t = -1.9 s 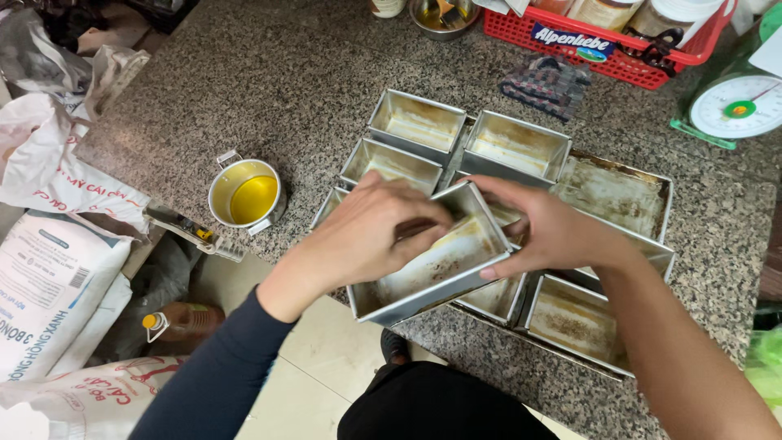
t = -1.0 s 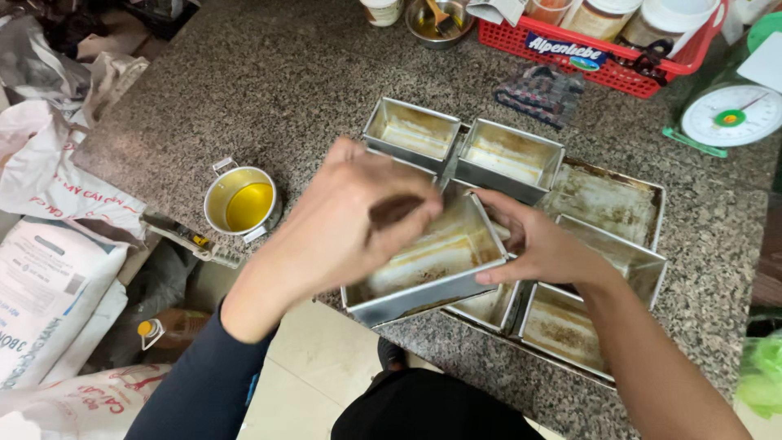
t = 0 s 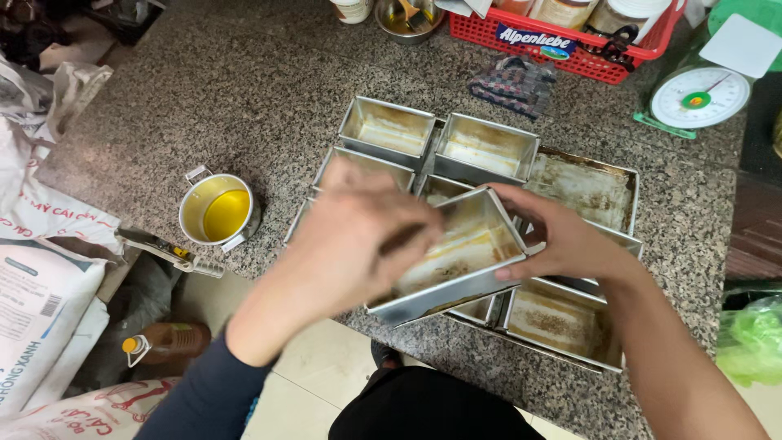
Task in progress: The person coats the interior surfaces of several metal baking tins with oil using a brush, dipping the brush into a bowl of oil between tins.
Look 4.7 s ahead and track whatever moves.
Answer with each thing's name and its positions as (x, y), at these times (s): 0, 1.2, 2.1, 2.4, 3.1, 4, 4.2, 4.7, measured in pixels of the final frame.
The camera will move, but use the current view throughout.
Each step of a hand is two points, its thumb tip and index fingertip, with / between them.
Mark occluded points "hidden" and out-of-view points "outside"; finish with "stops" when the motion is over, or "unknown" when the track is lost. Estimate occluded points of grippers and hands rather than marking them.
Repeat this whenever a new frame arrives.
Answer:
metal loaf tin: (450, 254) (567, 272) (565, 193) (557, 184) stops
wooden-handled pastry brush: (406, 237) (498, 255) (459, 174) (376, 158) (150, 238) (197, 248) (95, 273) outside
small two-handled metal oil pot: (219, 211) (219, 211) (219, 211) (219, 211) (219, 211) (174, 242) (67, 280) outside
left hand: (432, 246)/(433, 239) (533, 276)/(529, 268) (481, 174)/(483, 160) (376, 162)/(380, 149) (163, 251)/(165, 229) (110, 233)/(121, 237) outside/(13, 317) outside
right hand: (500, 281)/(479, 189) (646, 303)/(620, 191) (610, 234)/(633, 165) (606, 202)/(633, 141) (212, 256)/(217, 262) (220, 245)/(222, 251) (125, 242)/(129, 250) outside

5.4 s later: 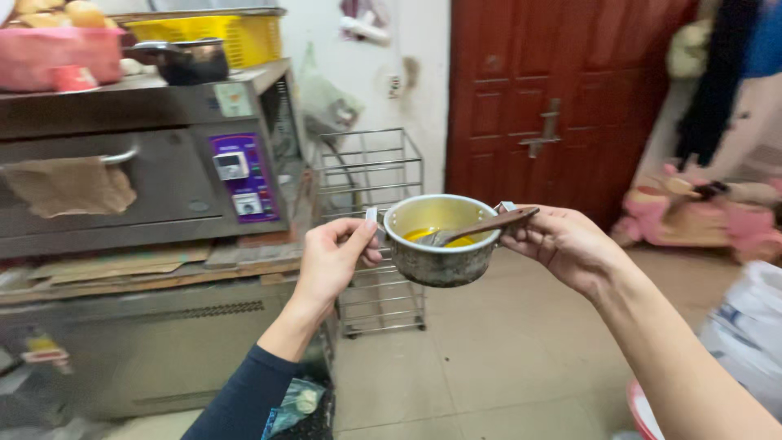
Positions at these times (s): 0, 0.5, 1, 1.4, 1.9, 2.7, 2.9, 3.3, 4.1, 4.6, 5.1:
wooden-handled pastry brush: (479, 227) (220, 59) outside outside outside hidden hidden hidden hidden hidden hidden
small two-handled metal oil pot: (441, 238) (200, 109) outside (162, 5) (123, 6) hidden hidden hidden hidden hidden hidden
left hand: (370, 224)/(377, 232) (131, 109)/(147, 120) (166, 70)/(165, 72) (135, 48)/(136, 50) (131, 35)/(136, 22) outside/(694, 395) outside unknown
right hand: (521, 211)/(502, 211) (278, 66)/(275, 76) outside (249, 3)/(250, 7) outside/(266, 25) outside unknown

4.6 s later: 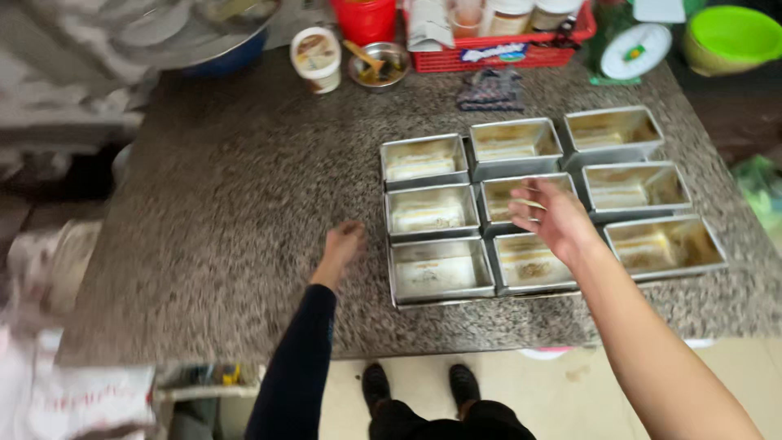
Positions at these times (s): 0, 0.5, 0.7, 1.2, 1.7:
metal loaf tin: (612, 132) (617, 135) (598, 129) (335, 137) (37, 211)
large metal baking tray: (532, 214) (529, 219) (519, 216) (321, 243) (101, 311)
metal loaf tin: (423, 160) (432, 163) (418, 161) (191, 257) outside
metal loaf tin: (514, 144) (521, 148) (508, 142) (267, 190) outside
metal loaf tin: (431, 210) (447, 216) (436, 215) (248, 288) (67, 379)
metal loaf tin: (519, 200) (539, 203) (529, 199) (317, 223) (69, 290)
metal loaf tin: (635, 188) (641, 192) (628, 184) (380, 166) (90, 212)
metal loaf tin: (440, 270) (458, 276) (451, 278) (306, 329) (151, 374)
metal loaf tin: (538, 260) (563, 262) (559, 258) (374, 252) (146, 280)
metal loaf tin: (662, 247) (673, 249) (663, 240) (432, 189) (152, 204)
left hand: (362, 230)/(363, 225) (405, 224)/(405, 227) (389, 224)/(387, 230) (228, 319)/(229, 324) (133, 400)/(135, 402)
right hand: (540, 184)/(525, 187) (603, 301)/(597, 306) (578, 292)/(556, 294) (434, 251)/(420, 265) (262, 257)/(257, 269)

